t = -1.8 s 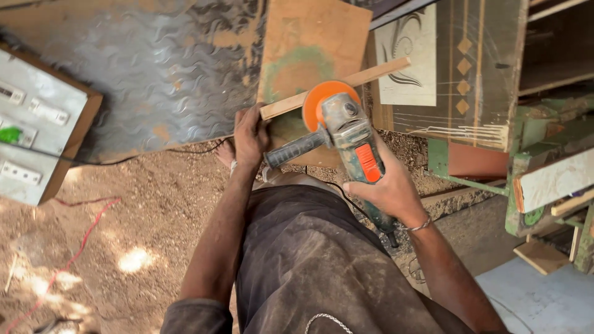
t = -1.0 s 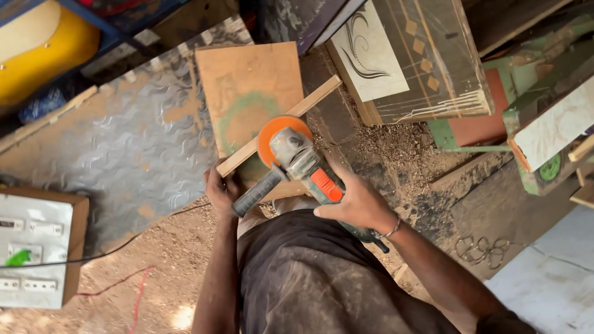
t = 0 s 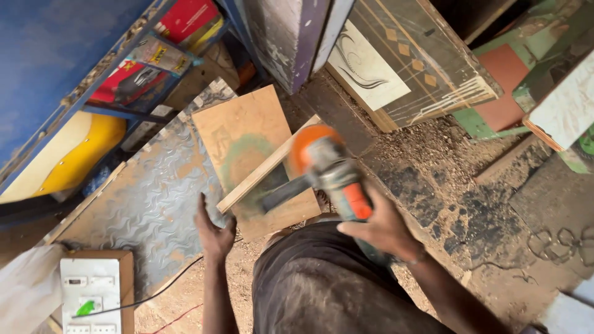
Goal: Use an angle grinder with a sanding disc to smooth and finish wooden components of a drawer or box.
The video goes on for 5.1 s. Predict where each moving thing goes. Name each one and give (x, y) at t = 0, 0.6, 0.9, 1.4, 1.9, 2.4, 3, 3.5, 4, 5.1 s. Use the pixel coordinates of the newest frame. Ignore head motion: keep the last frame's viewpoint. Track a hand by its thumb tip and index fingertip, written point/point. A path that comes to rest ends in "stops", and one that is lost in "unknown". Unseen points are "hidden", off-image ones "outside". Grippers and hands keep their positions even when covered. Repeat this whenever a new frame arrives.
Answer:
angle grinder with orange sanding disc: (343, 187) (419, 186) (409, 157) (327, 151) (279, 173) (291, 165) (286, 169) (388, 145) (296, 199) (406, 189)
flat rectangular wooden board: (269, 165) (288, 97) (238, 127) (224, 151) (222, 169) (220, 163) (223, 164) (240, 158) (228, 166) (252, 135)
left hand: (232, 213)/(205, 193) (275, 121)/(266, 105) (227, 155)/(218, 142) (207, 182)/(197, 172) (205, 185)/(201, 180) (215, 183)/(206, 184) (216, 185)/(207, 183) (217, 186)/(209, 181) (220, 184)/(213, 180) (225, 157)/(210, 154)
right hand: (342, 229)/(349, 180) (403, 210)/(415, 181) (404, 198)/(404, 155) (359, 201)/(326, 123) (312, 222)/(272, 143) (325, 217)/(286, 142) (318, 224)/(280, 146) (395, 201)/(382, 124) (331, 255)/(289, 162) (407, 218)/(406, 179)

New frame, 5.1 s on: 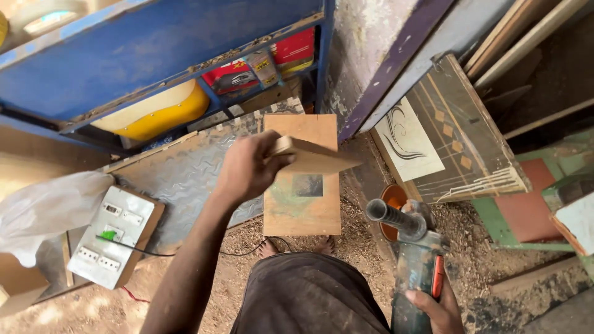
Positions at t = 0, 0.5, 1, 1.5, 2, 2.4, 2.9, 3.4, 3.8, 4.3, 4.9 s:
angle grinder with orange sanding disc: (420, 264) (381, 239) (327, 231) (308, 234) (361, 226) (327, 229) (390, 217) (449, 249) (466, 242) (499, 251) (479, 223)
flat rectangular wooden board: (314, 157) (329, 184) (318, 189) (319, 187) (324, 186) (324, 184) (324, 187) (322, 175) (320, 160) (299, 157) (304, 170)
left hand: (292, 161)/(281, 154) (282, 202)/(280, 189) (280, 207)/(278, 195) (277, 206)/(277, 195) (278, 205)/(278, 196) (275, 204)/(277, 194) (277, 200)/(280, 190) (275, 196)/(273, 185) (294, 172)/(295, 155) (300, 182)/(278, 145) (292, 199)/(293, 176)
right hand: (413, 290)/(422, 256) (373, 272)/(378, 234) (326, 264)/(331, 217) (309, 267)/(314, 217) (350, 258)/(360, 219) (328, 260)/(341, 214) (377, 246)/(393, 208) (478, 255)/(437, 234) (482, 263)/(449, 228) (502, 272)/(471, 231) (507, 250)/(457, 207)

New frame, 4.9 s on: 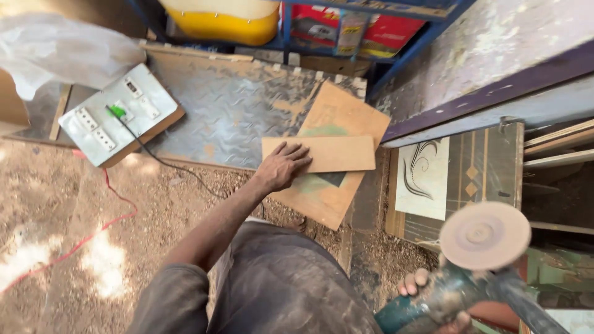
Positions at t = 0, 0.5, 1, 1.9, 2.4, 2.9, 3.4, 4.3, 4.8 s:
angle grinder with orange sanding disc: (459, 288) (355, 225) (304, 183) (351, 193) (308, 172) (301, 166) (355, 185) (368, 177) (356, 174)
flat rectangular wooden board: (319, 154) (309, 148) (309, 148) (309, 148) (309, 159) (311, 159) (313, 153) stops
left hand: (294, 175)/(306, 153) (309, 195)/(302, 207) (269, 181)/(262, 184) (271, 159)/(266, 153) (242, 149)/(257, 162) (236, 144)/(260, 164) (264, 162)/(262, 167) stops
right hand: (472, 324)/(446, 262) (353, 249)/(362, 230) (296, 204)/(317, 174) (337, 208)/(357, 185) (301, 191)/(317, 163) (293, 186)/(312, 153) (340, 201)/(358, 178) (351, 191)/(369, 176) (341, 189)/(365, 170)

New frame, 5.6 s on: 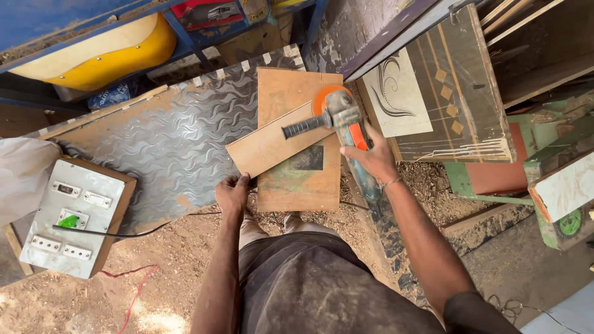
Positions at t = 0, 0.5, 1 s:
angle grinder with orange sanding disc: (349, 128) (320, 176) (352, 159)
left hand: (244, 175)/(243, 179) (249, 177)/(248, 182) (246, 159)/(239, 151)
right hand: (343, 154)/(354, 125) (320, 198)/(332, 163) (344, 182)/(354, 151)

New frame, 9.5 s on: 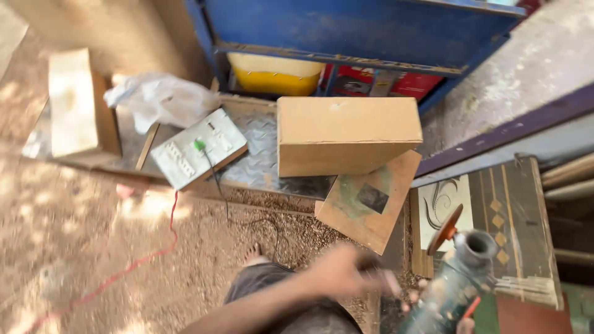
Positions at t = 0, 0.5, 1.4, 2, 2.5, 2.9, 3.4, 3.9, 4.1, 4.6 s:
angle grinder with orange sanding disc: (452, 288) (442, 275) (383, 211) (366, 196) (359, 193) (343, 146) (359, 196) (352, 186) (362, 202) (345, 188)
wooden drawer box: (348, 133) (348, 133) (361, 143) (361, 140) (362, 142) (362, 142) (362, 142) (361, 142) stops
left hand: (385, 285)/(376, 262) outside/(400, 280) (293, 177)/(283, 130) stops
right hand: (475, 324)/(429, 282) (456, 304)/(444, 264) (376, 250)/(385, 204) (365, 233)/(370, 187) (354, 227)/(359, 182) (338, 182)/(342, 146) (356, 233)/(360, 189) (348, 225)/(354, 182) (356, 237)/(361, 194) (339, 222)/(348, 178)

